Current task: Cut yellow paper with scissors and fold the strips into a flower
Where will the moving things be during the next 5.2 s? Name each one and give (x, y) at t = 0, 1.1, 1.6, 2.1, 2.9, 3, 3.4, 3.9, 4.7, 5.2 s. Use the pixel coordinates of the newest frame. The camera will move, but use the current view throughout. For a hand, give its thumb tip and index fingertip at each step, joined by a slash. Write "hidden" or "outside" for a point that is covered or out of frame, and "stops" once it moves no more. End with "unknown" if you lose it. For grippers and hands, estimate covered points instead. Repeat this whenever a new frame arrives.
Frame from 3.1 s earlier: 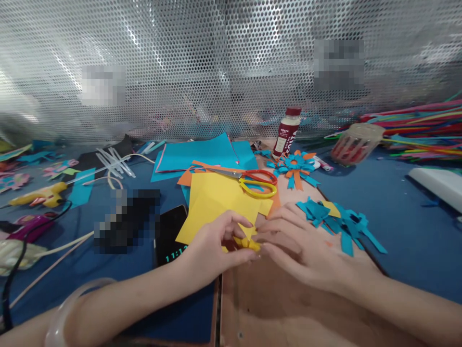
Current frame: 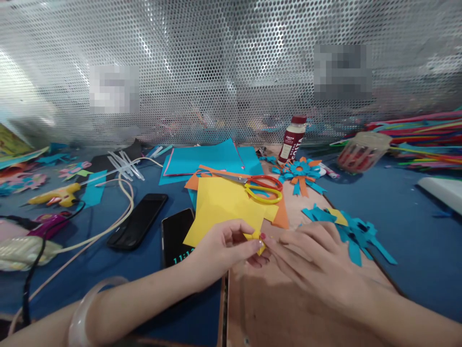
small folded yellow paper piece: (258, 241) (257, 237) (258, 239) (259, 241) (258, 243) (258, 243) (262, 244) (263, 255) (265, 259) (267, 261)
left hand: (265, 244)/(258, 243) (264, 247)/(261, 249) (263, 249)/(261, 251) (265, 244)/(259, 249) (268, 248)/(263, 252) (267, 248)/(263, 252) (264, 245)/(262, 249) (267, 262)/(262, 265) (270, 269)/(267, 270) (276, 277)/(266, 272)
right hand: (286, 254)/(264, 246) (267, 239)/(267, 248) (264, 239)/(268, 249) (273, 239)/(264, 236) (280, 253)/(262, 249) (281, 254)/(264, 250) (280, 245)/(262, 240) (266, 251)/(276, 264) (266, 257)/(276, 271) (268, 259)/(276, 272)

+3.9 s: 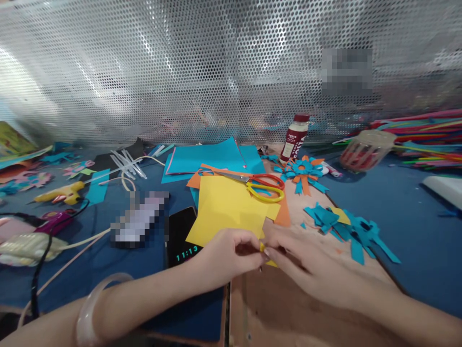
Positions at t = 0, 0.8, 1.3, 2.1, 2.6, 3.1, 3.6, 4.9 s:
small folded yellow paper piece: (265, 253) (268, 257) (269, 259) (265, 243) (261, 239) (250, 227) (229, 215) (218, 224)
left hand: (269, 260)/(264, 262) (272, 266)/(270, 268) (278, 275)/(269, 270) (268, 249)/(258, 253) (265, 248)/(267, 235) (247, 221)/(250, 221) (223, 207)/(226, 206) (115, 215)/(148, 208)
right hand: (268, 249)/(279, 262) (269, 255)/(278, 268) (270, 257)/(278, 270) (271, 246)/(271, 252) (272, 237)/(268, 239) (250, 219)/(253, 223) (227, 203)/(229, 212) (223, 217)/(223, 224)

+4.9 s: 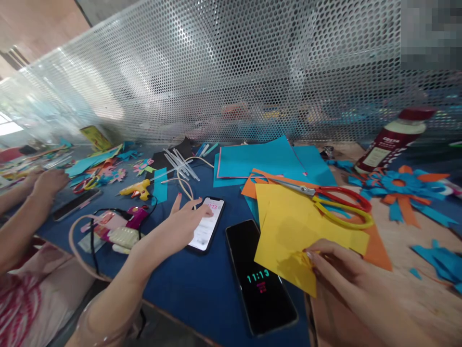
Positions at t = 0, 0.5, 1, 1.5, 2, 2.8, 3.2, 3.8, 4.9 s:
left hand: (186, 223)/(211, 217) (185, 226)/(205, 219) (185, 232)/(212, 224) (187, 226)/(212, 220) (267, 244)/(271, 232) (185, 234)/(205, 228) (179, 253)/(198, 248) (210, 244)/(214, 224) (209, 247)/(205, 226)

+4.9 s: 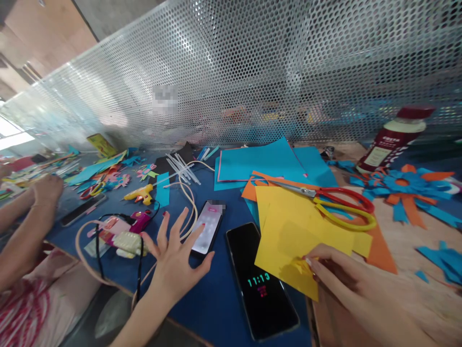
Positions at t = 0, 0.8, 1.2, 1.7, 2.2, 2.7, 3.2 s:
left hand: (209, 251)/(205, 229) (209, 246)/(208, 223) (208, 245)/(206, 223) (208, 251)/(207, 233) (201, 260)/(203, 240) (191, 231)/(205, 223) (188, 222)/(203, 211)

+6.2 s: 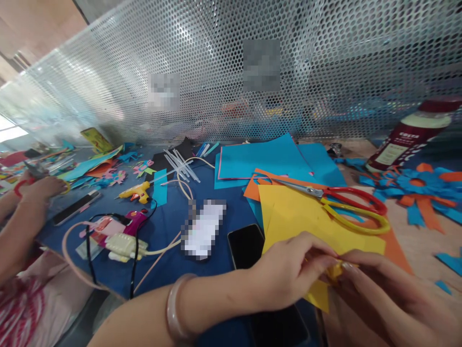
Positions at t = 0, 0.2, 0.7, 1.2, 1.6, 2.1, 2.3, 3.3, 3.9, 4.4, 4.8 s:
left hand: (333, 261)/(336, 254) (327, 249)/(334, 253) (342, 261)/(337, 254) (343, 263)/(330, 255) (341, 263)/(333, 260) (341, 263)/(334, 262) (340, 261)/(333, 260) (342, 267)/(337, 265) stops

